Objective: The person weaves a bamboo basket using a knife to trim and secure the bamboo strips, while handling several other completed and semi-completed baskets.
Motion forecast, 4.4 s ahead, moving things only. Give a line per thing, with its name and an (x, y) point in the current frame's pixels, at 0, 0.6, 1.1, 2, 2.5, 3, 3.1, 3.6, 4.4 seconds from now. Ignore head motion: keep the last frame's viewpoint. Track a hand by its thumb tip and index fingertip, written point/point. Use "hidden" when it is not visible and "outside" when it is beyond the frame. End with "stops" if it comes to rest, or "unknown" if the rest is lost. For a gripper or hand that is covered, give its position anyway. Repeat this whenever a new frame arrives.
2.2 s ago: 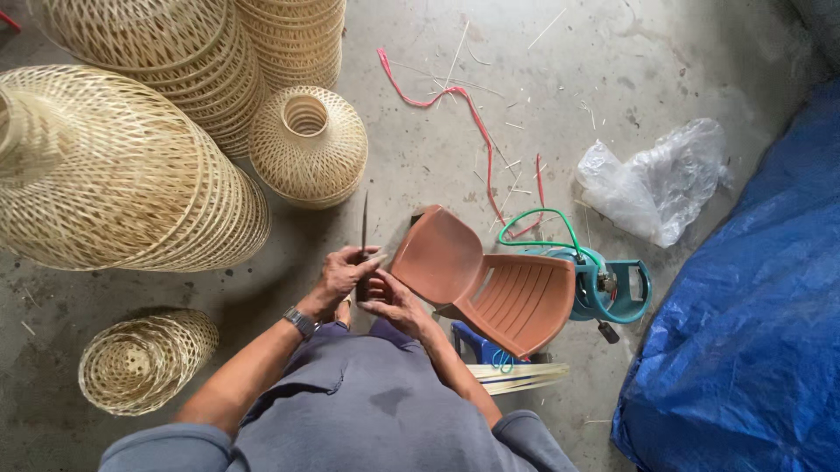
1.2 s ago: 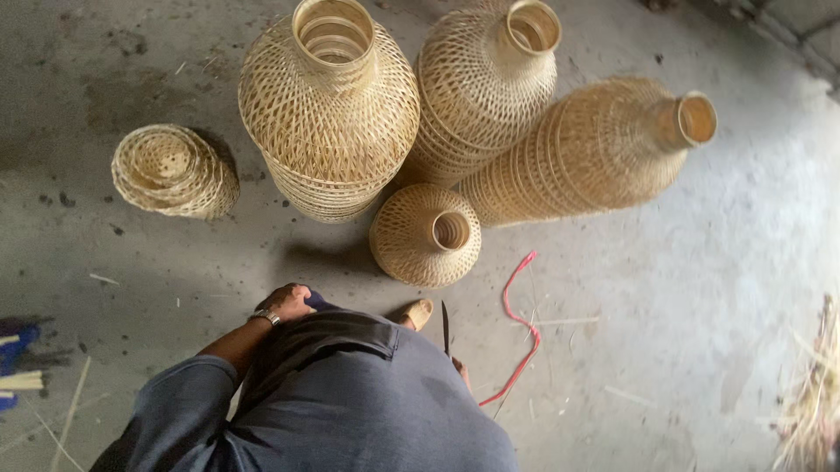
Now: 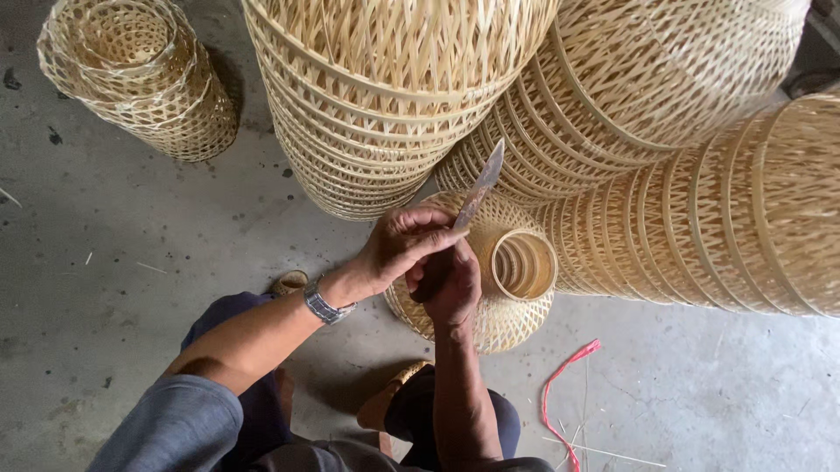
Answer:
knife with dark handle: (461, 226) (362, 395) outside (323, 471) (343, 450) (352, 465) (357, 465) (373, 439) outside
left hand: (453, 232)/(460, 236) (359, 424)/(381, 388) outside outside outside/(303, 434) outside outside outside/(328, 448) outside
right hand: (466, 248)/(431, 236) (442, 408)/(422, 355) outside (407, 428)/(399, 433) (383, 447)/(377, 443) (359, 440)/(366, 446) (368, 433)/(373, 443) (457, 362)/(443, 368) (482, 442)/(430, 397)

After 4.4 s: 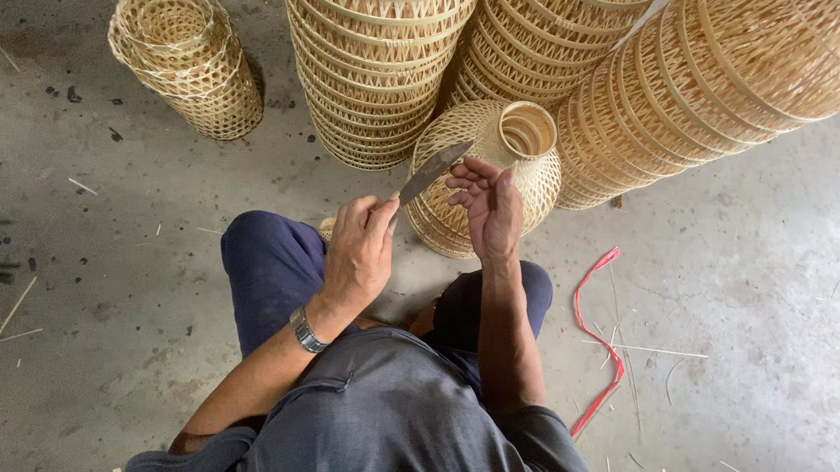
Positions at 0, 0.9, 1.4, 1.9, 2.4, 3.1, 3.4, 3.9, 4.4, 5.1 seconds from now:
knife with dark handle: (411, 189) (451, 214) (576, 215) (598, 218) (608, 229) (511, 246) (511, 254) (523, 239) (527, 230) (498, 221)
vase-shaped woven bamboo basket: (490, 165) (490, 165) (490, 165) (488, 164) (521, 138) (388, 176) (390, 173) (393, 165) (396, 171) (391, 163)
left hand: (390, 226)/(395, 193) (429, 245)/(430, 227) (508, 193)/(511, 173) (507, 164)/(506, 162) (518, 140)/(508, 139) (326, 196)/(325, 187) (293, 179)/(301, 168) (306, 186)/(310, 191) (309, 186)/(313, 184) (324, 186)/(315, 196)
right hand: (512, 171)/(468, 159) (453, 209)/(428, 212) (577, 199)/(573, 189) (609, 202)/(600, 194) (619, 208)/(609, 206) (496, 226)/(492, 204) (486, 234)/(487, 214) (503, 217)/(502, 202) (484, 218)/(492, 215) (481, 222)/(492, 220)

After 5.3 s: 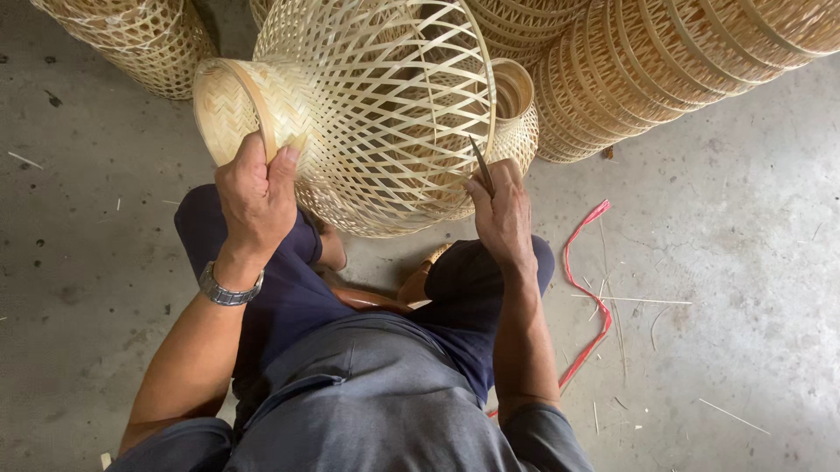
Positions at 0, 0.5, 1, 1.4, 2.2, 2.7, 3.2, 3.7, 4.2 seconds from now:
knife with dark handle: (484, 173) (488, 199) (501, 195) (508, 205) (464, 173) (449, 166) (444, 166) (452, 171) (459, 175)
vase-shaped woven bamboo basket: (364, 114) (359, 108) (358, 108) (351, 102) (348, 101) (332, 102) (334, 108) (349, 125) (331, 103)
left hand: (294, 143)/(282, 162) (303, 151)/(290, 164) (301, 154)/(289, 173) (300, 158)/(293, 171) (325, 197)/(321, 201) (325, 201)/(319, 206) (325, 202)/(319, 208) (338, 203)/(325, 178) (368, 207)/(357, 195)
right hand: (470, 183)/(482, 184) (464, 194)/(469, 204) (470, 177)/(476, 184) (507, 177)/(508, 160) (452, 174)/(483, 126) (439, 171)/(466, 115) (434, 166)/(446, 118) (434, 175)/(440, 135) (449, 170)/(465, 138)

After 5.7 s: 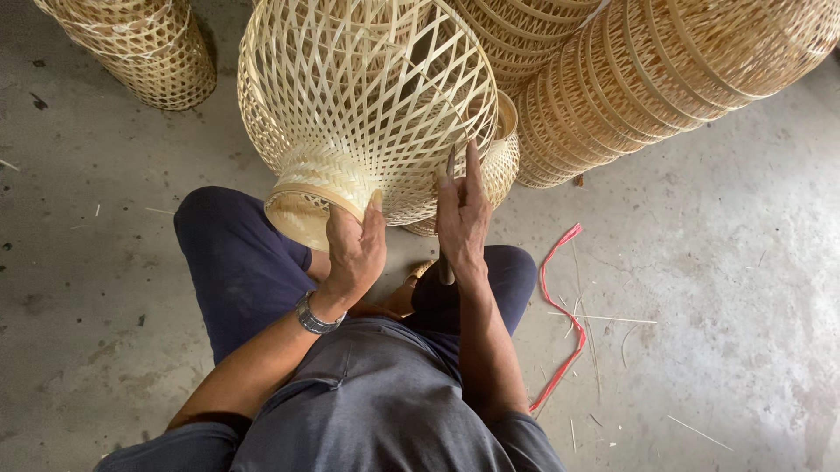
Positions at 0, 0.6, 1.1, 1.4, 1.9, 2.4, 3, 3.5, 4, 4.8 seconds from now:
knife with dark handle: (449, 203) (448, 167) (501, 231) (525, 260) (509, 224) (511, 217) hidden hidden hidden hidden
vase-shaped woven bamboo basket: (364, 115) (356, 119) (348, 128) (371, 122) (396, 107) (373, 114) (348, 96) (347, 96) (332, 93) (334, 97)
left hand: (379, 204)/(367, 193) (368, 202)/(363, 189) (352, 199)/(342, 185) (341, 194)/(338, 180) (314, 168)/(319, 160) (298, 132)/(301, 117) (299, 143)/(300, 143) (307, 154)/(305, 158) (307, 151)/(306, 152) (317, 156)/(315, 162)
right hand: (443, 175)/(476, 142) (442, 172)/(456, 137) (545, 149)/(567, 123) (547, 186)/(545, 190) (505, 183)/(505, 176) (499, 174)/(504, 163) (476, 181)/(484, 153) (465, 171)/(478, 141) (491, 171)/(509, 144) (415, 210)/(412, 177)

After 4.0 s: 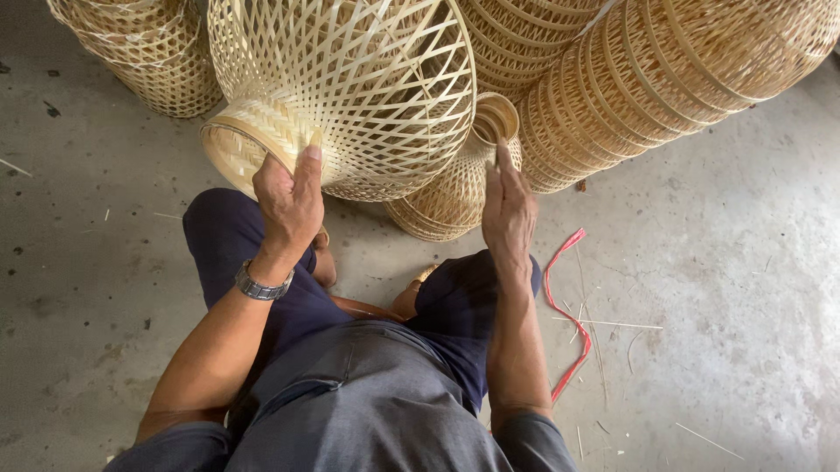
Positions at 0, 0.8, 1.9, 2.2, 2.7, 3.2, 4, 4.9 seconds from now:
knife with dark handle: hidden hidden (451, 171) (466, 182) (489, 199) (483, 211) hidden (497, 243)
vase-shaped woven bamboo basket: (339, 92) (340, 96) (351, 106) (345, 103) (353, 109) (356, 117) (374, 140) (400, 138)
left hand: (314, 147)/(313, 150) (324, 153)/(321, 160) (325, 155)/(324, 152) (330, 157)/(326, 168) (320, 148)/(315, 158) (324, 142)/(323, 151) (356, 95)/(339, 105) (367, 75)/(321, 67)
right hand: (494, 168)/(511, 141) (419, 206)/(416, 174) (444, 179)/(455, 140) (428, 193)/(434, 159) (466, 185)/(481, 157) (443, 192)/(456, 150) (467, 186)/(468, 151) (486, 205)/(498, 191)

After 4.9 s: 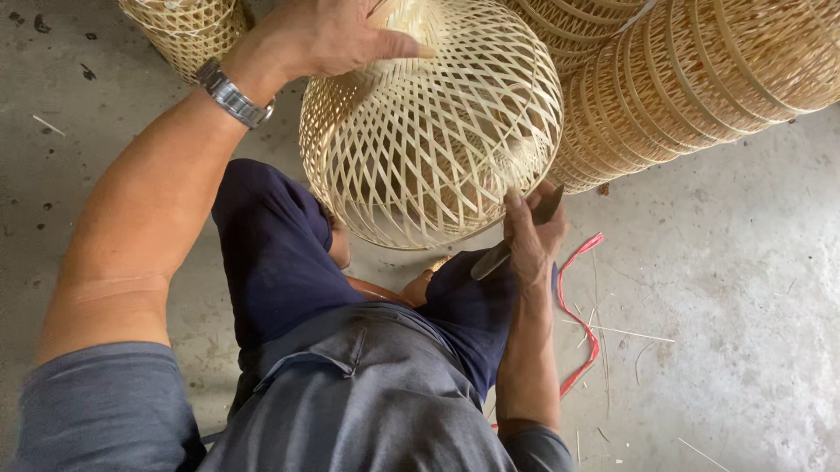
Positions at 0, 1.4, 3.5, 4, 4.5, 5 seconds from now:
knife with dark handle: (518, 233) (512, 233) (537, 229) (540, 231) (541, 229) (535, 233)
vase-shaped woven bamboo basket: (430, 118) hidden (402, 111) (397, 110) (392, 109) (386, 108)
right hand: (512, 193)/(525, 180) (498, 196)/(517, 182) (471, 201)/(499, 145) (467, 200)/(497, 140) (464, 197)/(498, 137) (456, 197)/(465, 155)

